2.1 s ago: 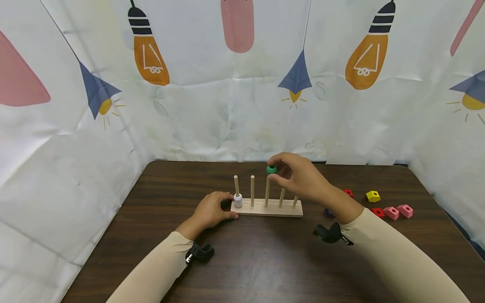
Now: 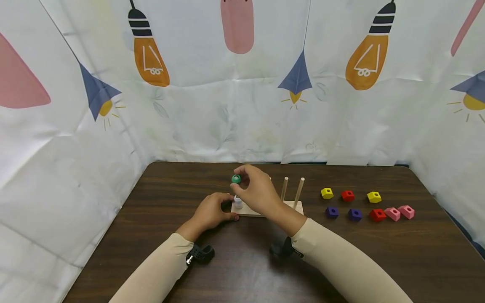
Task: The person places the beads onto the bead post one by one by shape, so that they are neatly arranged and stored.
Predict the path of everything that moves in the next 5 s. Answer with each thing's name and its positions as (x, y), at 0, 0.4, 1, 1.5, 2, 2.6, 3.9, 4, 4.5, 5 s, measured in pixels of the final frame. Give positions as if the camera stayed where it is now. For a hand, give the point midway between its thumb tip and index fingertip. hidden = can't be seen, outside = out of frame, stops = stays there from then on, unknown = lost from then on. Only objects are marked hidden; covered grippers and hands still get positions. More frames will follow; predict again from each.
green round bead: (236, 179) (237, 183) (237, 187) (238, 194) stops
purple square bead: (332, 212) (332, 212) (332, 212) (332, 212) (332, 212) (332, 212) (332, 211) (332, 211) (330, 204) (326, 188)
right hand: (224, 181) (225, 186) (229, 185) (229, 193) (233, 194) (256, 211) (326, 214) (326, 215) (325, 208) (321, 192)

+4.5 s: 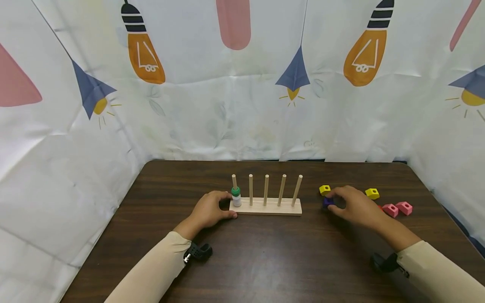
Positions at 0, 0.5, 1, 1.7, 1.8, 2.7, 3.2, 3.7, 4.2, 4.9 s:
purple square bead: (328, 202) (324, 186) (322, 177) (310, 169) (308, 169) (285, 171) (275, 172) (264, 173) (253, 172) (251, 175)
right hand: (323, 205) (319, 189) (316, 179) (304, 173) (302, 173) (279, 174) (268, 175) (256, 176) (245, 175) (241, 178)

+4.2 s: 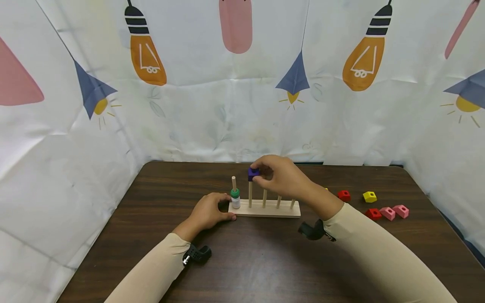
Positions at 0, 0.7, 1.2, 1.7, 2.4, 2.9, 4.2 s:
purple square bead: (254, 174) (251, 177) (250, 183) (250, 190) (250, 201) stops
right hand: (245, 177) (241, 179) (243, 184) (245, 188) (244, 200) (246, 202) (296, 214)

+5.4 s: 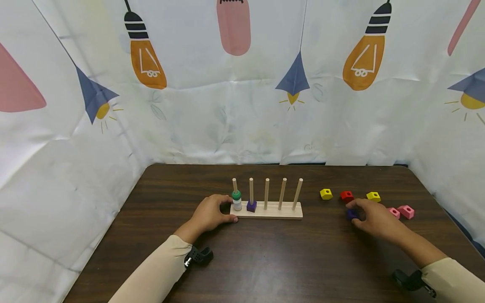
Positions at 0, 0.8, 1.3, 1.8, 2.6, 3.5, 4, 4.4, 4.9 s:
purple square bead: (352, 215) (346, 201) (341, 188) (336, 181) (321, 174) (302, 175) (293, 176) (286, 176) (278, 176)
right hand: (345, 218) (340, 204) (336, 192) (330, 183) (314, 177) (296, 178) (286, 179) (279, 178) (270, 179)

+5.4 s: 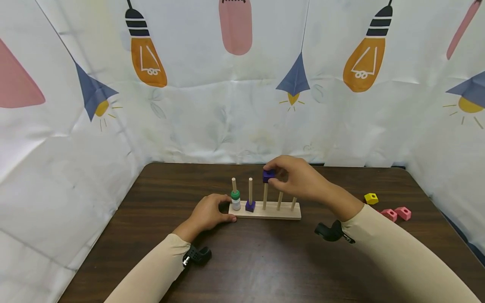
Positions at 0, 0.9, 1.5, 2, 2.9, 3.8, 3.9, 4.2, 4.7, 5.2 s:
purple square bead: (269, 176) (252, 177) (251, 179) (251, 185) (251, 201) stops
right hand: (260, 178) (243, 178) (241, 181) (242, 185) (245, 199) (253, 205) (256, 208) (272, 217) (313, 219) (361, 215)

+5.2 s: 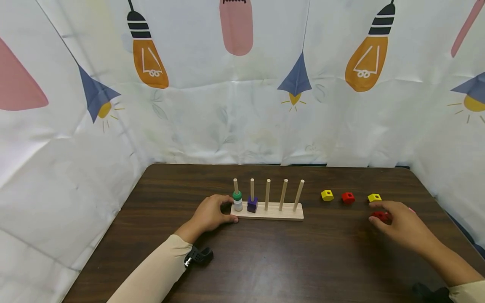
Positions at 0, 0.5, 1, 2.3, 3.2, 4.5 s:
red block bead: (380, 216) (380, 216) (377, 217) (337, 209) (322, 180) (289, 171)
right hand: (364, 216) (379, 219) (375, 221) (334, 213) (320, 184) (285, 175)

